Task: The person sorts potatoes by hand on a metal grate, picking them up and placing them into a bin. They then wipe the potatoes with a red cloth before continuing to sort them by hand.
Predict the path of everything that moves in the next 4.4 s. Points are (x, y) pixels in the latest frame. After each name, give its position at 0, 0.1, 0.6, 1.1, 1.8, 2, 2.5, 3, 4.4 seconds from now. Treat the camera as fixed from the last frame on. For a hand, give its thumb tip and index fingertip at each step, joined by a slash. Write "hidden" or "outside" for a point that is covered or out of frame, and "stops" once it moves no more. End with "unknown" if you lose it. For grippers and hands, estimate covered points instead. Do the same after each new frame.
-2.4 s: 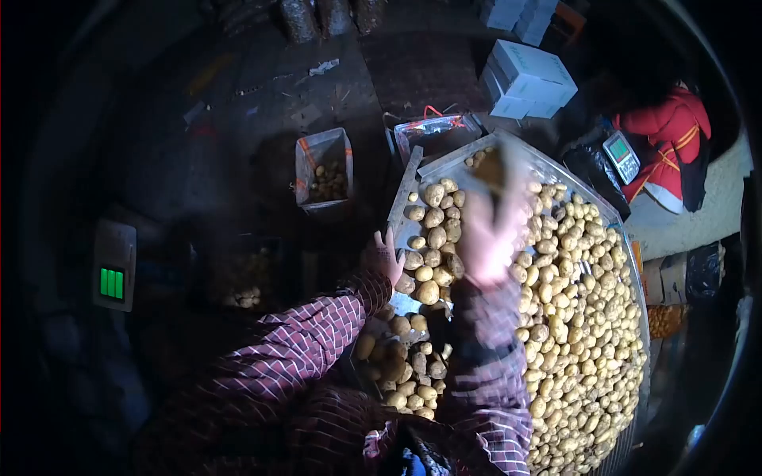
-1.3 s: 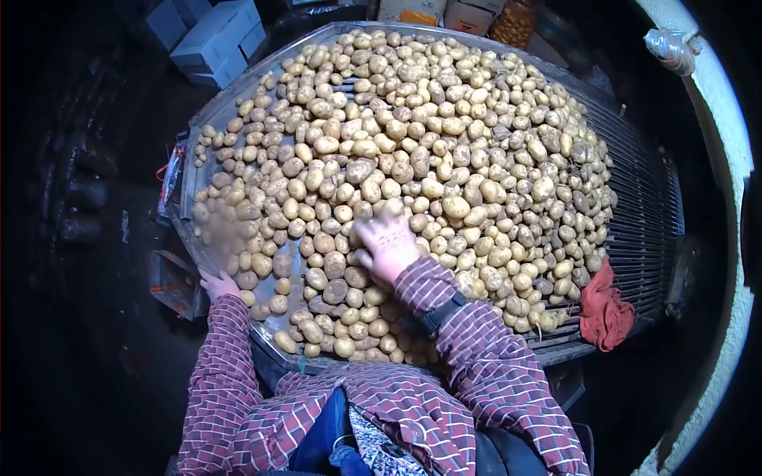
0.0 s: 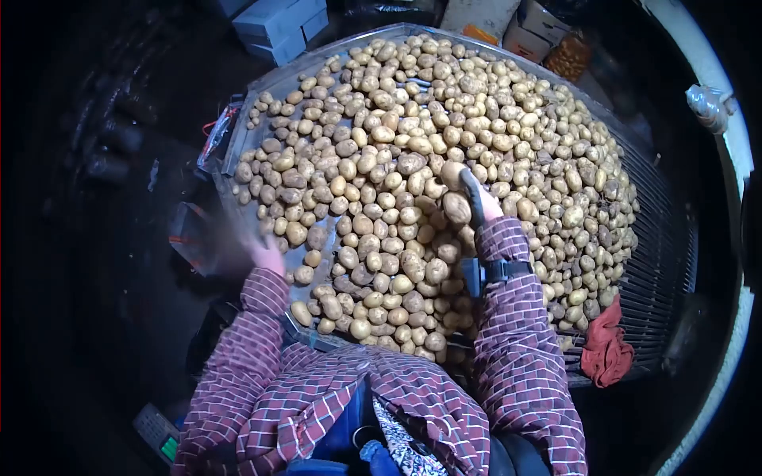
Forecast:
round yellow potato: (454, 175) (437, 197) (338, 251) (314, 285) (198, 273) hidden hidden hidden hidden
large tan potato: (457, 208) (447, 232) (390, 273) (347, 295) (216, 265) (183, 246) hidden hidden hidden
oval tan potato: hidden hidden hidden hidden hidden hidden (459, 306) (500, 420) hidden
left hand: (269, 232)/(247, 220) (331, 235)/(319, 208) (316, 242)/(349, 237) (311, 279)/(339, 270) (185, 278)/(204, 254) (171, 246)/(178, 240) (400, 314)/(409, 302) (402, 317)/(420, 302) (397, 313)/(407, 299)
right hand: (453, 186)/(451, 177) (455, 191)/(432, 194) (409, 280)/(387, 242) (356, 271)/(362, 265) (398, 296)/(392, 293) (395, 303)/(387, 301) (463, 310)/(461, 285) (514, 424)/(507, 414) (569, 406)/(566, 399)

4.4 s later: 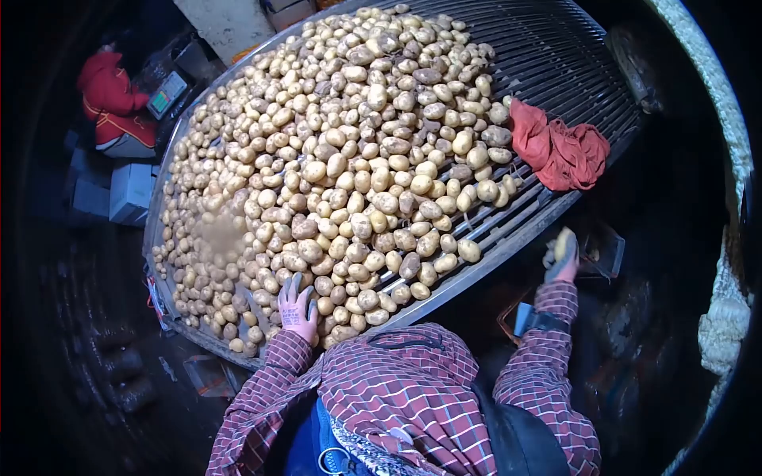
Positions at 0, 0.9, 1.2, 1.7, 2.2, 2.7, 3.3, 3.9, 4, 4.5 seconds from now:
round brown potato: hidden (494, 135) (538, 191) hidden hidden hidden hidden hidden hidden hidden
small tan potato: hidden hidden (505, 118) (505, 118) (504, 118) (509, 120) (530, 163) (551, 222) (565, 261) hidden
pale yellow potato: hidden hidden hidden hidden hidden hidden (370, 77) (550, 193) (568, 238) hidden
right hand: (571, 235)/(563, 231) (491, 133)/(492, 123) (557, 190)/(541, 178) (578, 273)/(576, 272) (502, 112)/(506, 101) (505, 122)/(512, 108) (376, 94)/(365, 85) (565, 200)/(555, 186) (579, 244)/(569, 230) (590, 267)/(587, 263)

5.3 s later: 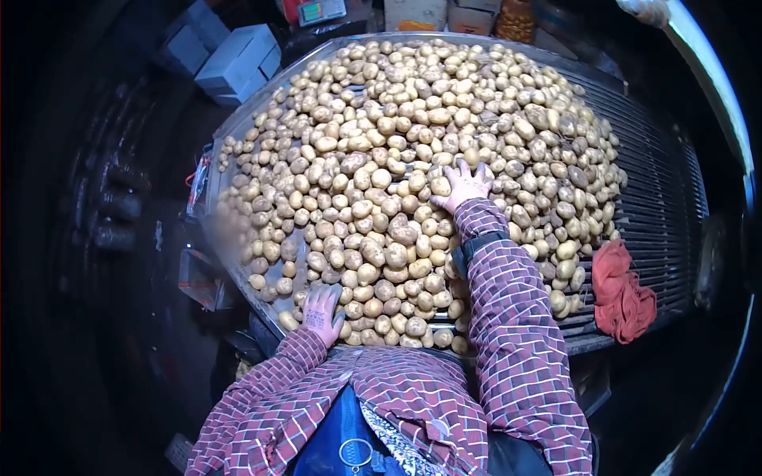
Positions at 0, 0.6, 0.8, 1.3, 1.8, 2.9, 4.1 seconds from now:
smooth yellow potato: (441, 187) (464, 278) (500, 292) hidden hidden hidden hidden
left hand: (343, 319)/(336, 291) (340, 320)/(335, 292) (339, 320)/(335, 293) (341, 319)/(336, 293) (349, 275)/(346, 253) (333, 288)/(334, 268) (410, 296)/(403, 291)
right hand: (436, 202)/(448, 170) (456, 291)/(467, 263) (493, 305)/(508, 280) (459, 261)/(471, 223) (413, 292)/(410, 275) (448, 257)/(440, 236) (464, 313)/(472, 284)

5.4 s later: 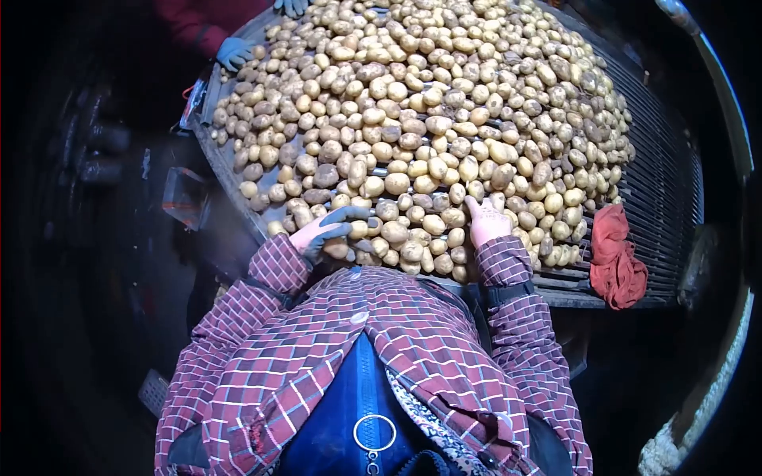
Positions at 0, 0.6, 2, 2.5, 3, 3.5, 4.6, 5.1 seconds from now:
handful of potatoes: (342, 242) (358, 255) (270, 237) (236, 233) (246, 245) (159, 199) hidden hidden
left hand: (351, 225)/(369, 218) (367, 251)/(391, 241) (248, 228)/(275, 224) (215, 229)/(232, 215) (274, 239)/(260, 222) (154, 224)/(175, 209) (256, 144)/(239, 134) (234, 157)/(225, 143)
right hand: (476, 219)/(468, 200) (431, 211)/(428, 196) (306, 202)/(301, 186) (315, 204)/(304, 193) (245, 253)/(216, 237) (307, 206)/(291, 179) (418, 199)/(411, 178) (416, 193)/(411, 175)

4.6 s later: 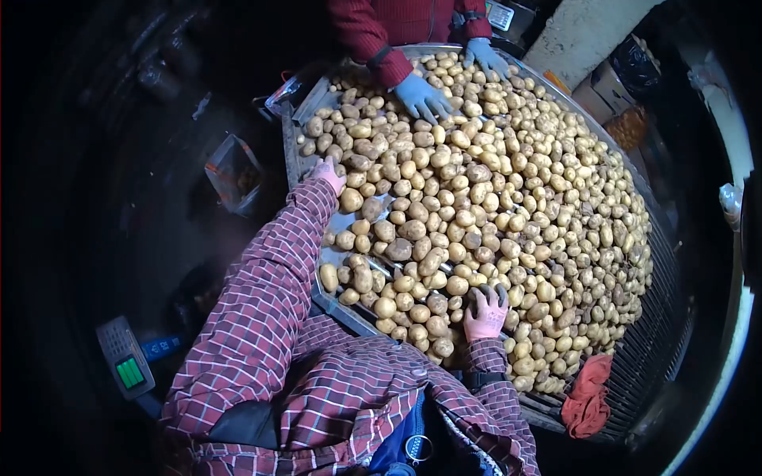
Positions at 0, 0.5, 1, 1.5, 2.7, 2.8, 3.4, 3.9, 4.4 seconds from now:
few tan potatoes: hidden hidden hidden hidden hidden (474, 175) (496, 277) (503, 311) hidden
left hand: (344, 180)/(331, 158) (322, 184)/(318, 164) (340, 172)/(331, 149) (375, 161)/(371, 148) (321, 220)/(295, 203) (320, 219)/(294, 202) (360, 209)/(349, 187) (457, 214)/(451, 206) (439, 236)/(439, 215)
right hand: (471, 308)/(475, 290) (473, 304)/(477, 288) (472, 305)/(477, 289) (471, 305)/(476, 289) (479, 219)/(487, 204) (471, 186)/(478, 161) (505, 291)/(506, 276) (510, 293)/(507, 287) (463, 237)/(462, 239)

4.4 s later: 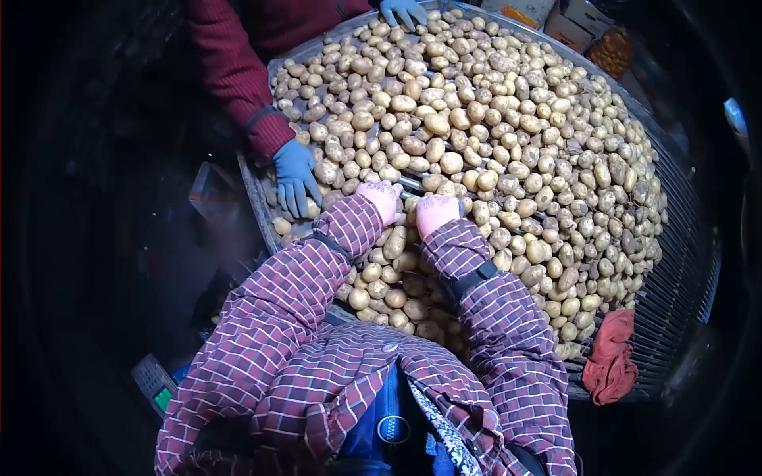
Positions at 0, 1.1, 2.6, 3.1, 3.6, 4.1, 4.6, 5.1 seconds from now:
oval brown potato: hidden hidden hidden (418, 163) (157, 187) hidden hidden hidden
left hand: (398, 215)/(396, 192) (186, 211)/(199, 192) (281, 221)/(255, 218) (282, 221)/(255, 218) (288, 218)/(266, 214) (279, 222)/(261, 217) (278, 216)/(264, 217) (279, 213)/(266, 212)
right hand: (423, 211)/(425, 212) (375, 255)/(378, 229) (404, 173)/(411, 146) (428, 146)/(410, 152) (167, 203)/(160, 156) (413, 248)/(421, 231) (446, 334)/(465, 326) (446, 332)/(466, 324)

